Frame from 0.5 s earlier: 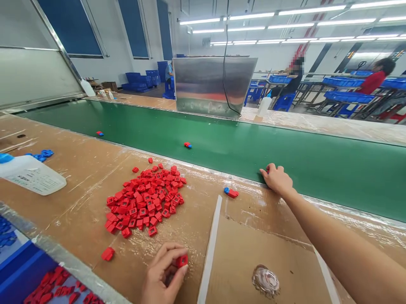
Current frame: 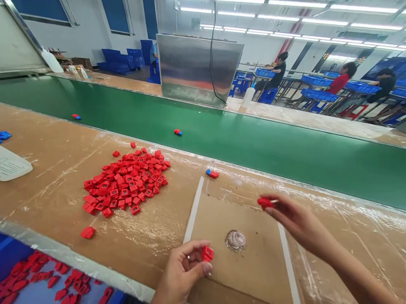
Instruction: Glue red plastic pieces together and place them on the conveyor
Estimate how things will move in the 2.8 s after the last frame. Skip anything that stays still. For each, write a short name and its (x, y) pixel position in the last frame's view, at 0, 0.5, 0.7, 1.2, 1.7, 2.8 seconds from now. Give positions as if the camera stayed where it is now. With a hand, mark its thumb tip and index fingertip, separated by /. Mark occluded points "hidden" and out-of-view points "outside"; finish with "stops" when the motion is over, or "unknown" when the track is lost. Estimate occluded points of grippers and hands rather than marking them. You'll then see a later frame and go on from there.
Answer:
small red plastic piece: (208, 253) (212, 259) (212, 259) (212, 260) (214, 261) (215, 266)
red and blue plastic part: (265, 203) (253, 245) (252, 247) (249, 250) (255, 251) (225, 270)
left hand: (212, 265)/(210, 244) (218, 270)/(216, 251) (217, 269)/(216, 251) (218, 269)/(217, 252) (219, 271)/(215, 251) (219, 273)/(219, 263)
right hand: (266, 205)/(259, 196) (257, 248)/(254, 239) (256, 250)/(252, 241) (254, 252)/(250, 244) (257, 255)/(255, 241) (228, 275)/(223, 267)

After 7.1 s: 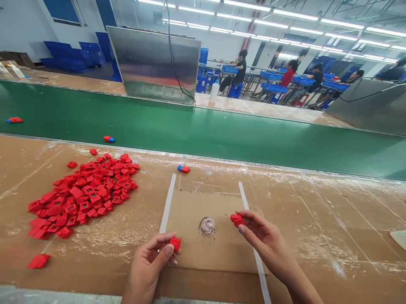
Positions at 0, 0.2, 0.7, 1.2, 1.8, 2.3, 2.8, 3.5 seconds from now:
red and blue plastic part: (237, 220) (229, 222) (219, 228) (217, 229) (221, 224) (193, 248) (193, 251) (191, 259)
small red plastic piece: (175, 244) (181, 247) (178, 247) (177, 247) (180, 251) (182, 254) (181, 254) (183, 261)
left hand: (174, 245)/(176, 237) (178, 249)/(180, 236) (177, 253)/(178, 237) (178, 256)/(177, 235) (183, 260)/(182, 240) (184, 261)/(184, 244) (184, 262)/(185, 244) (187, 263)/(192, 252)
right hand: (240, 225)/(235, 215) (230, 226)/(224, 217) (221, 231)/(215, 224) (218, 233)/(214, 226) (223, 230)/(219, 221) (197, 255)/(196, 244) (194, 258)/(194, 246) (193, 266)/(186, 264)

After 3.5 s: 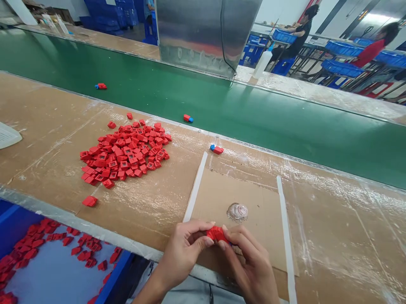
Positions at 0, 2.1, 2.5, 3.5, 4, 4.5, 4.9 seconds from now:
red and blue plastic part: (188, 118) hidden (245, 129) (282, 222) (267, 222) (260, 226) (262, 225)
right hand: (223, 241)/(216, 237) (213, 132)/(206, 127) (239, 138)/(239, 135) (264, 219)/(258, 208) (257, 218)/(251, 210) (255, 221)/(248, 212) (257, 220)/(252, 210)

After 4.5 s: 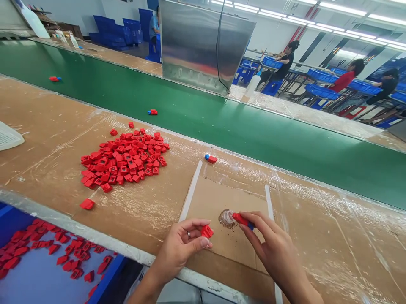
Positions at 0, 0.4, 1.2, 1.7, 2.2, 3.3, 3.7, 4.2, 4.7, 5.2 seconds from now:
red and blue plastic part: (242, 220) (245, 219) (221, 235) (218, 237) (216, 240) hidden hidden hidden hidden hidden
red and blue plastic part: (211, 158) (211, 158) (211, 158) (211, 158) (211, 158) (211, 158) (211, 158) (211, 158) (209, 161) (257, 191)
small red plastic piece: hidden hidden hidden hidden hidden hidden hidden (169, 192) (182, 205) (198, 222)
left hand: (210, 241)/(210, 224) (210, 242)/(211, 226) (212, 245)/(213, 229) (212, 244)/(214, 229) (212, 242)/(216, 234) (157, 180)/(158, 178) (164, 163)/(164, 162) (173, 193)/(175, 188) unknown
right hand: (244, 225)/(238, 217) (245, 224)/(242, 215) (224, 242)/(223, 228) (221, 245)/(219, 234) (217, 246)/(213, 247) unknown

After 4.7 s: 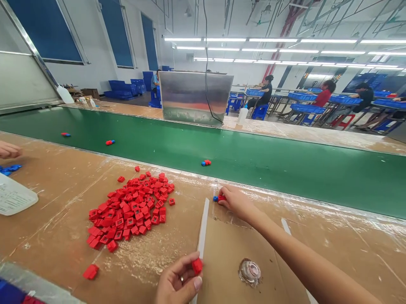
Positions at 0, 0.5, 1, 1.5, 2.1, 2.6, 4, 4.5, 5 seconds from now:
red and blue plastic part: (219, 198) (279, 234) (292, 277) (292, 280) (286, 276) (274, 276) (279, 279) outside outside
small red plastic piece: (198, 261) (220, 287) (222, 295) (213, 289) (241, 303) (238, 302) (239, 302) outside outside
right hand: (221, 199)/(220, 199) (277, 236)/(277, 238) (297, 284)/(283, 272) (297, 284)/(283, 273) (286, 279)/(276, 268) (275, 276)/(265, 266) (282, 289)/(273, 272) outside/(253, 289) outside

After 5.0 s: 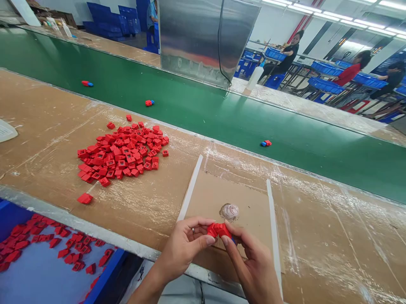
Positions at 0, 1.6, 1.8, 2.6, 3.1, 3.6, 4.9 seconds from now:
red and blue plastic part: (266, 144) (266, 144) (266, 144) (296, 163) (278, 233) (247, 210) (246, 211)
small red plastic piece: (166, 153) (166, 148) (162, 152) (178, 180) (196, 213) (204, 226) (207, 227)
left hand: (217, 238)/(218, 225) (170, 151)/(167, 145) (161, 150)/(161, 151) unknown

